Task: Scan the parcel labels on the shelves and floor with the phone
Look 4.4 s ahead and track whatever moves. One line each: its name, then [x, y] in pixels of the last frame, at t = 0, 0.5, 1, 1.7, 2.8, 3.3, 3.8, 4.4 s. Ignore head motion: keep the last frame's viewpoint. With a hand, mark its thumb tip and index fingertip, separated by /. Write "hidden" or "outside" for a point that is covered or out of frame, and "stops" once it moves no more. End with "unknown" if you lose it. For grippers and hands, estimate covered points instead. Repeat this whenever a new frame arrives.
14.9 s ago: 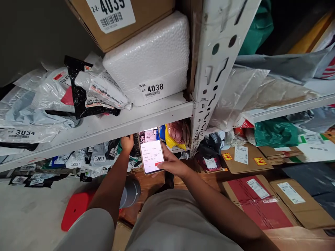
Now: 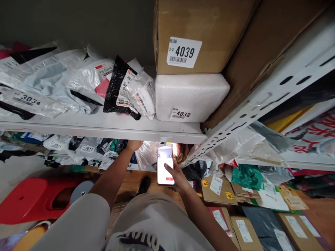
smartphone: [165, 165] [160, 161] [161, 161] [161, 161] [153, 173] [172, 174] [169, 158] [171, 154]
white plastic parcel: [148, 155] [146, 155] [146, 155] [146, 155] [143, 153] [132, 151] stops
blue plastic parcel: [161, 149] [161, 149] [161, 149] [161, 149] [161, 149] hidden hidden [152, 155]
right hand: [164, 163]/[165, 158] [168, 162]/[164, 157] [170, 160]/[166, 154] [168, 163]/[165, 152] [159, 190]/[157, 164] [186, 180]/[174, 168] [166, 163]/[168, 153] [165, 154]/[168, 149]

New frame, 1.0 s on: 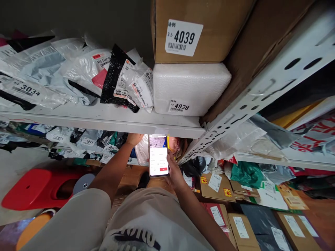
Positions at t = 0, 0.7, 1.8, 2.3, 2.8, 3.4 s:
smartphone: [159, 155] [158, 155] [150, 167] [169, 168] [167, 153] [170, 149]
white plastic parcel: [143, 149] [143, 149] [140, 147] [129, 143] stops
blue plastic parcel: [159, 143] [159, 143] [159, 143] hidden hidden [149, 149]
right hand: [167, 154]/[164, 148] [164, 157]/[163, 147] [155, 183]/[154, 158] [182, 174]/[171, 163] [163, 158]/[166, 148] [164, 149]/[167, 144]

